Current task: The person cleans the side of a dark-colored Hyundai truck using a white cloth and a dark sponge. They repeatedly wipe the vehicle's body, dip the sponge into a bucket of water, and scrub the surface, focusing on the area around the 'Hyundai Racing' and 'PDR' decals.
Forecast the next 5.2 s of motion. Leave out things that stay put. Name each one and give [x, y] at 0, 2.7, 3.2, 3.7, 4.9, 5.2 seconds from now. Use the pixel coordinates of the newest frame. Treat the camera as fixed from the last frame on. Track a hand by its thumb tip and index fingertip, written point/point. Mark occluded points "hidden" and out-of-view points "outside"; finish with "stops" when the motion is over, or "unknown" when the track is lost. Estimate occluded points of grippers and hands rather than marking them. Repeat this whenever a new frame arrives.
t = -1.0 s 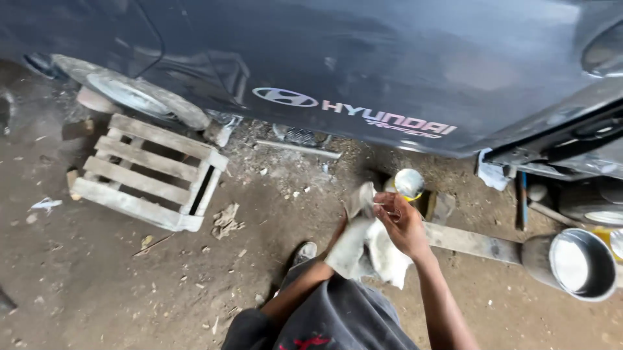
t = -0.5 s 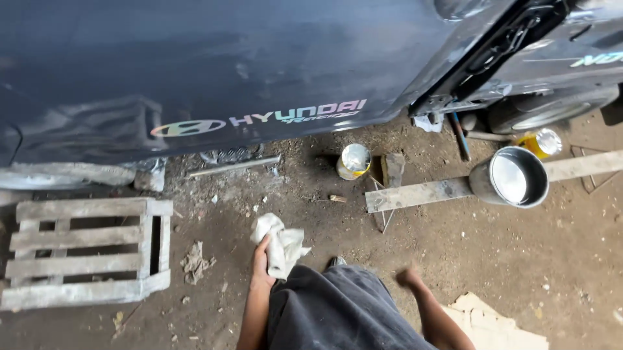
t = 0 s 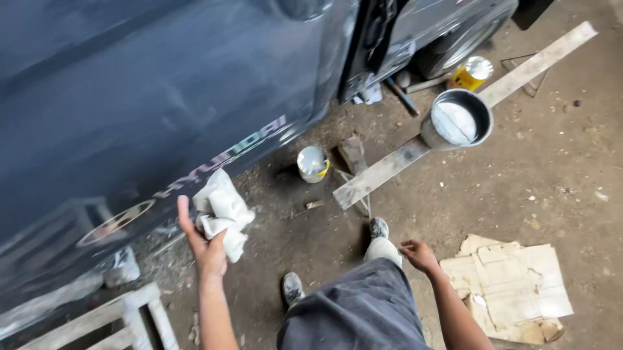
white cloth: [224, 212] hidden hidden outside outside outside
black bucket with wire handle: [458, 120] [109, 339] [105, 347] stops
right hand: [401, 247]/[403, 244] [101, 340]/[105, 338] outside/[102, 334] [149, 330]/[153, 319] outside outside

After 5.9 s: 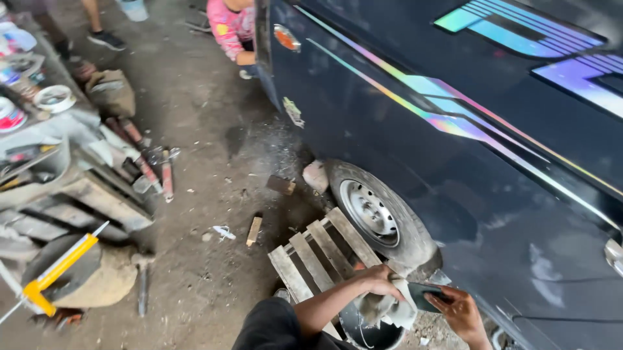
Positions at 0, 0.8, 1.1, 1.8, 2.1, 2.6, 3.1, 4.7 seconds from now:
white cloth: [389, 306] [407, 289] [409, 285] [406, 339] [424, 332] outside [549, 322] hidden
flat dark green sponge: [426, 297] [428, 270] [426, 274] [434, 314] [440, 317] [472, 334] [470, 309] [615, 74]
left hand: [405, 303]/[401, 283] [412, 289]/[410, 264] [409, 291]/[418, 260] [420, 330]/[421, 318] [430, 340]/[428, 307] [458, 318]/[452, 296] [463, 286]/[459, 287] outside
right hand: [430, 297]/[431, 293] [439, 278]/[440, 264] [436, 278]/[433, 281] [441, 327]/[442, 317] [435, 323]/[428, 311] outside/[475, 329] [544, 337]/[546, 305] unknown

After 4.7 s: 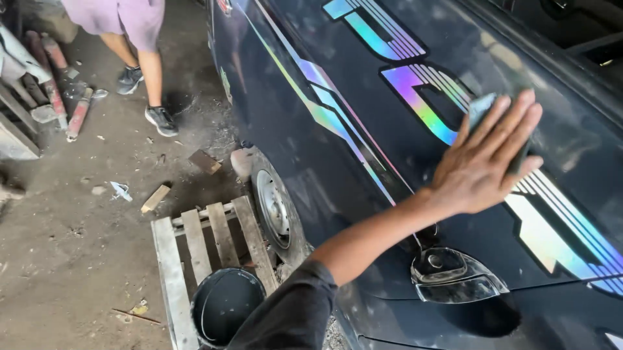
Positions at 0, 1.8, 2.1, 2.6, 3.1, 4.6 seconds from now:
flat dark green sponge: [496, 131] [286, 313] [286, 316] [282, 332] [231, 317] [459, 172]
left hand: [534, 159]/[528, 104] [292, 324]/[296, 304] [292, 324]/[295, 304] [287, 341]/[290, 320] [238, 324]/[233, 317] [484, 183]/[465, 140]

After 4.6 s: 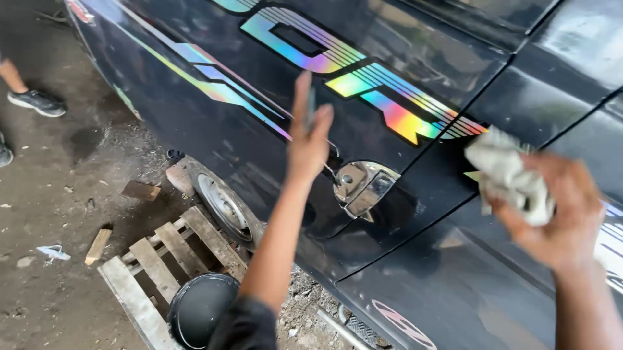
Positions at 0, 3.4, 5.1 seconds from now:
white cloth: [510, 179] hidden outside
flat dark green sponge: [311, 109] [321, 23] outside
left hand: [332, 112]/[305, 79] [328, 10]/outside outside

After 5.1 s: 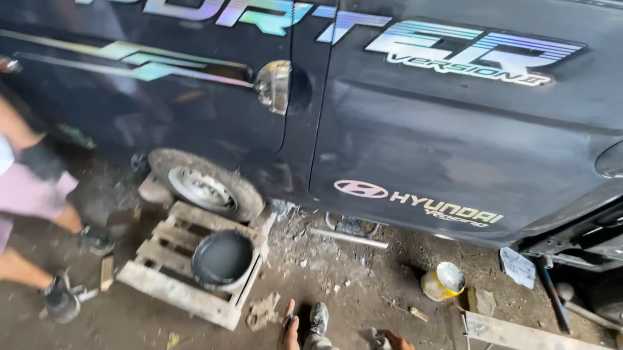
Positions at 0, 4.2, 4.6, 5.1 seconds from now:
white cloth: [376, 340] hidden outside outside
flat dark green sponge: [288, 322] outside outside outside
black bucket with wire handle: [223, 260] outside outside outside
left hand: [287, 317]/[284, 300] outside outside outside
right hand: outside/[379, 340] outside outside outside

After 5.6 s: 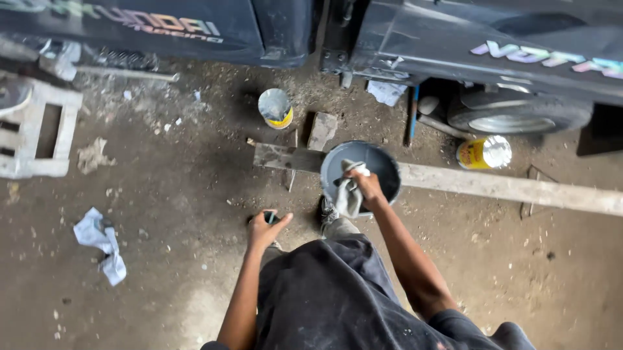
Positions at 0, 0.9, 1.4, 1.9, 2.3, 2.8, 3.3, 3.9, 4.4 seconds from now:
white cloth: [349, 190] [381, 170] [379, 170] [402, 169] [354, 187] [296, 137] [228, 8] outside outside
flat dark green sponge: [270, 217] [263, 234] [268, 231] [268, 219] [323, 170] [295, 105] [330, 84] [325, 112] [331, 102]
black bucket with wire handle: [360, 178] [382, 167] stops
left hand: [290, 217]/[276, 214] [268, 235]/[260, 232] [272, 233]/[265, 232] [271, 218]/[265, 219] [334, 173]/[333, 165] [281, 124]/[296, 131] [233, 15]/outside outside outside
right hand: [349, 175]/[346, 176] [380, 156]/[384, 161] [374, 160]/[378, 158] [396, 160]/[393, 152] [354, 181]/[351, 160] [287, 157]/[295, 119] [319, 107]/[331, 91] [321, 125]/[330, 116] [330, 115]/[336, 108]

